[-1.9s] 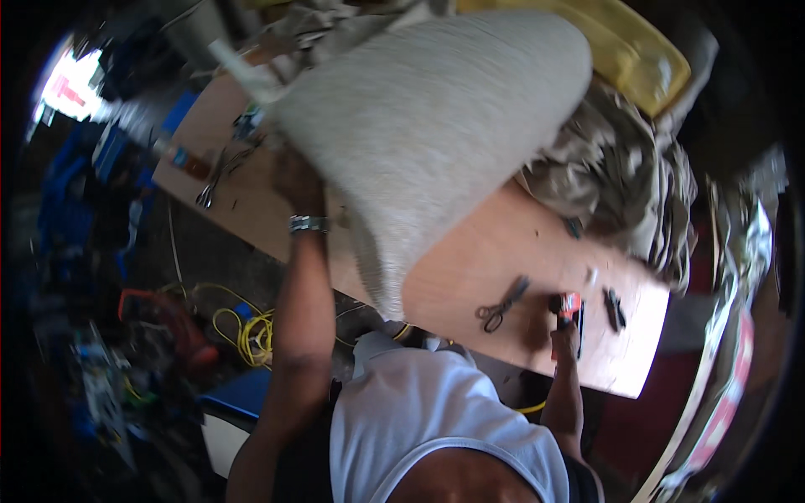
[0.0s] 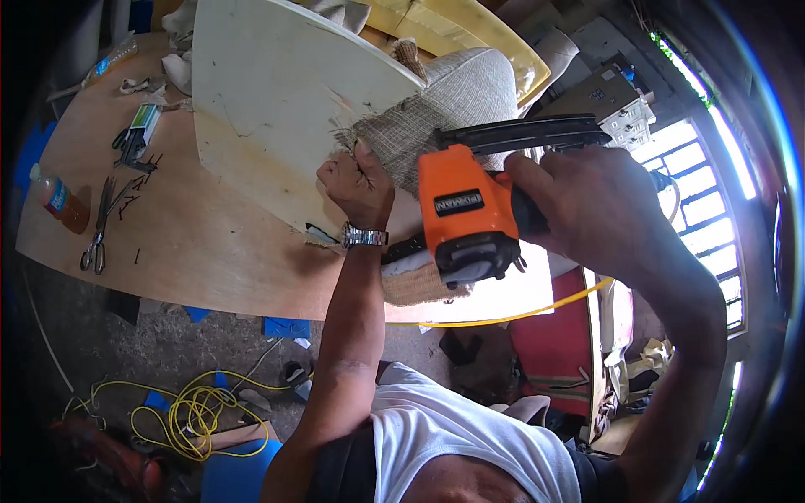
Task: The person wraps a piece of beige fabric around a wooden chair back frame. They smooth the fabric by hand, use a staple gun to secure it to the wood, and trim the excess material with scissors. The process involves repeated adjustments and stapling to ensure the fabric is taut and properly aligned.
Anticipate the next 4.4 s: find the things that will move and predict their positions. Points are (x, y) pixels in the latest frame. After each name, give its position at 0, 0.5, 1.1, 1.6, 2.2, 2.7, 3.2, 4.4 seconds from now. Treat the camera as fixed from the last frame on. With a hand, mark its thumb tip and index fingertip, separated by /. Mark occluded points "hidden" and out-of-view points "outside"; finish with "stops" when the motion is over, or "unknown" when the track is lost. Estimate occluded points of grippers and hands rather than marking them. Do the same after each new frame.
wooden chair frame with beige fabric cushion: (371, 138) (366, 132) (386, 146) (490, 149) (410, 157) (363, 124) (363, 124) (384, 160)
orange pneumatic staple gun: (491, 201) (459, 182) (508, 339) (496, 290) (502, 269) (497, 277) stops
black-handled scissors: (452, 280) (452, 280) (452, 280) (452, 280) (452, 280) (452, 280) hidden (422, 328)
left hand: (364, 147)/(364, 164) (359, 144)/(360, 164) (345, 142)/(345, 160) (456, 98)/(441, 47) (469, 133)/(474, 103) (523, 266)/(527, 243) (662, 454)/(678, 414) (419, 221)/(409, 247)
right hand: (532, 231)/(528, 179) (510, 212)/(507, 160) (513, 361)/(514, 347) (500, 312)/(498, 293) (470, 281)/(471, 270) (439, 299)/(439, 298) (420, 311)/(421, 311) (435, 392)/(430, 369)

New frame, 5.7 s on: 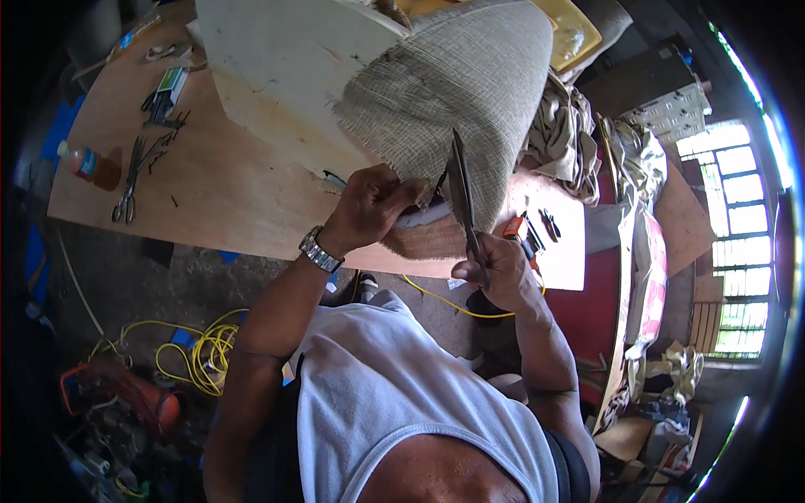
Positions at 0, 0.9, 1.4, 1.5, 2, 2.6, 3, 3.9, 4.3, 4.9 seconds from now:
wooden chair frame with beige fabric cushion: (409, 113) (405, 101) (400, 95) stops
black-handled scissors: (468, 214) (496, 156) (477, 128) (469, 119) (465, 116) (490, 143) (508, 124) (461, 127) (452, 98) (589, 137)
strip of excess beige fabric: hidden (381, 150) (375, 152) (374, 151) (319, 116) (315, 94) (312, 74) (352, 109) (348, 134) (346, 123)
left hand: (417, 193)/(411, 200) (418, 207)/(410, 194) (381, 221)/(381, 217) (378, 226)/(378, 223) (261, 141)/(269, 140) (376, 112)/(356, 91) (299, 90)/(294, 66) (360, 94)/(348, 101) (350, 105)/(340, 124) (344, 113)/(328, 136)
right hand: (451, 273)/(479, 270) (521, 219)/(535, 204) (500, 202)/(533, 186) (493, 194)/(530, 182) (482, 179)/(521, 174) (506, 199)/(538, 188) (536, 205)/(572, 172) (493, 156)/(517, 180) (461, 135)/(502, 148) (441, 135)/(490, 151)

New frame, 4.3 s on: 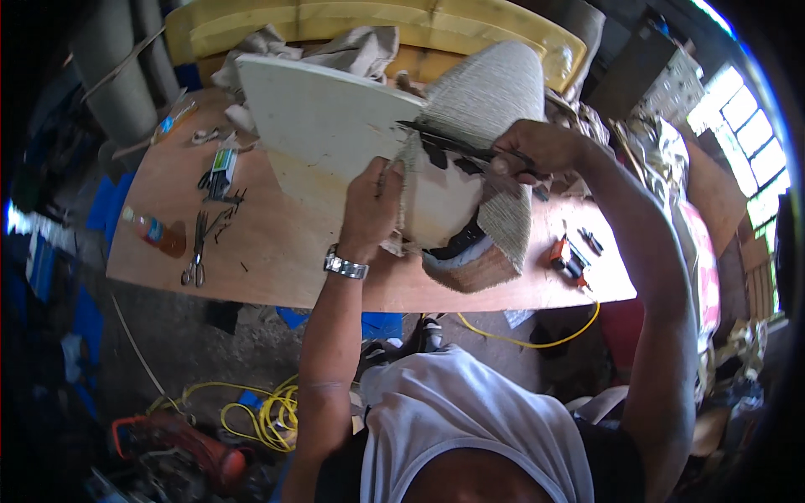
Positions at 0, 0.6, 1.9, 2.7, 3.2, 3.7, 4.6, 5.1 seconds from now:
wooden chair frame with beige fabric cushion: (428, 157) (428, 157) (428, 157) (439, 147) (441, 162) (465, 158) (420, 161) (403, 183)
black-handled scissors: (468, 146) (522, 146) (548, 279) (522, 261) (527, 222) stops
left hand: (398, 165)/(393, 182) (395, 173)/(385, 192) (287, 269)/(278, 257) (462, 98)/(424, 76) (424, 163)/(384, 130) (293, 200)/(263, 177) (317, 237)/(292, 219) (246, 333)/(246, 322)
right hand: (486, 172)/(520, 176) (471, 176)/(511, 180) (523, 306)/(542, 311) (505, 294)/(508, 294) (522, 228)/(523, 220) (632, 124)/(599, 89) (586, 244)/(567, 211) (582, 100)/(570, 85)

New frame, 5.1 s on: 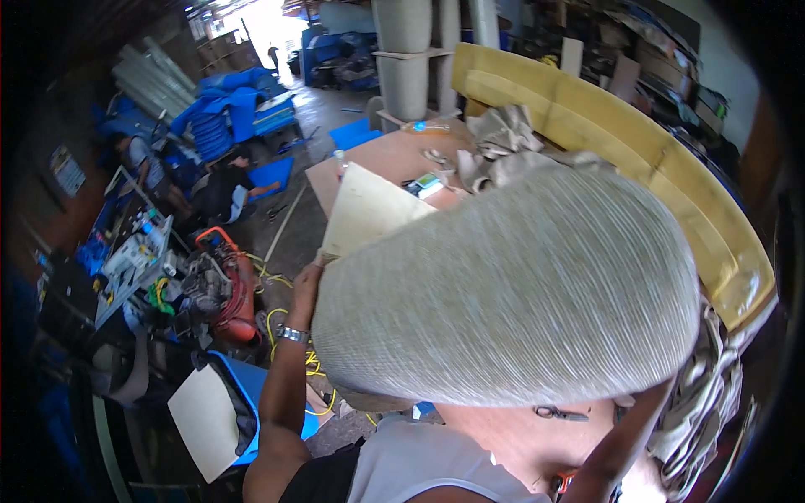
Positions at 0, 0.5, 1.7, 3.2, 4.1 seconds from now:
wooden chair frame with beige fabric cushion: (503, 289) (540, 339) (548, 260) (475, 356) (498, 338)
left hand: (320, 259)/(330, 260) (396, 282)/(406, 288) (463, 150)/(477, 140) (329, 334)/(335, 339) (476, 380)/(507, 351)
right hand: (704, 325)/(708, 303) (704, 360)/(707, 337) (693, 286)/(678, 264) (451, 479)/(464, 481) (471, 443)/(498, 452)

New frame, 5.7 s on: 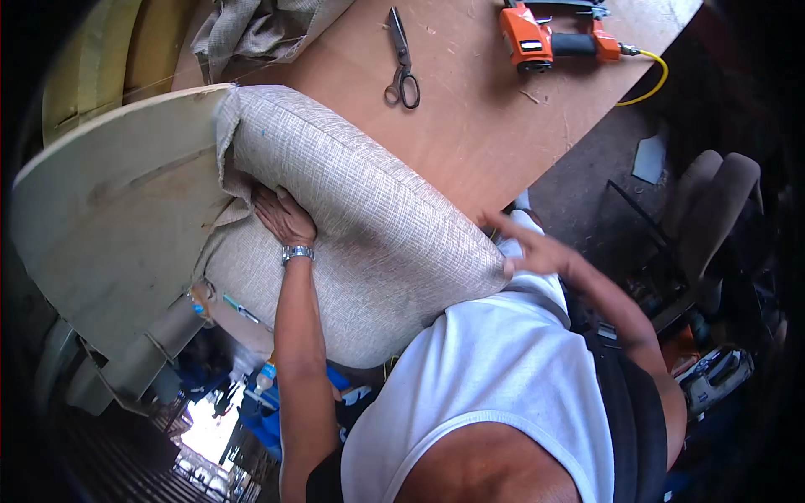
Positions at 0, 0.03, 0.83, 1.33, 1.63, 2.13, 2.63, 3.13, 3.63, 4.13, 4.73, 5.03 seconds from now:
wooden chair frame with beige fabric cushion: (327, 214) (327, 214) (321, 216) (314, 233) (323, 228) (321, 217) (326, 210) (302, 222) (293, 221) (311, 226) (322, 214) (319, 227)
left hand: (283, 189)/(257, 184) (283, 191)/(257, 181) (296, 191)/(260, 176) (364, 238)/(329, 217) (385, 228)/(347, 205) (368, 249)/(327, 215) (367, 230)/(332, 210) (374, 241)/(334, 216) (344, 213)/(303, 196) (280, 165)/(280, 161) (283, 323)/(292, 297) (342, 283)/(345, 263)
right hand: (500, 272)/(485, 211) (499, 280)/(483, 216) (323, 196)/(291, 170) (329, 181)/(293, 161) (325, 282)/(282, 238) (435, 291)/(437, 212) (336, 269)/(308, 239) (326, 216)/(317, 123) (277, 160)/(259, 141) (331, 253)/(308, 233) (284, 203)/(263, 176) (285, 198)/(261, 173)

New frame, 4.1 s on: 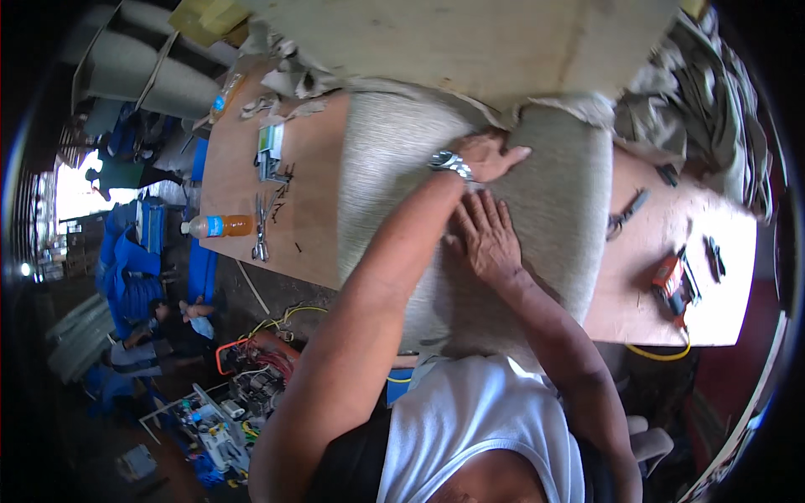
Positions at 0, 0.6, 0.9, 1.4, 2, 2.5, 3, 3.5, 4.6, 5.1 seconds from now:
wooden chair frame with beige fabric cushion: (472, 201) (476, 204) (471, 209) (439, 204) (468, 192) (485, 198) (451, 205) (458, 203) (474, 219) (470, 216)
left hand: (527, 154)/(503, 141) (316, 214)/(348, 208) (395, 252)/(410, 242) (366, 250)/(363, 223) (466, 160)/(464, 129) (353, 173)/(370, 157) (356, 277)/(369, 262) (419, 254)/(402, 227) (468, 195)/(455, 161) (473, 209)/(472, 183)
right hand: (460, 235)/(466, 202) (472, 161)/(487, 130) (478, 161)/(491, 128) (464, 158)/(482, 126) (469, 163)/(474, 133) (480, 153)/(487, 119) (471, 152)/(476, 120) (464, 151)/(469, 120) (489, 330)/(490, 305) (492, 214)/(490, 186)

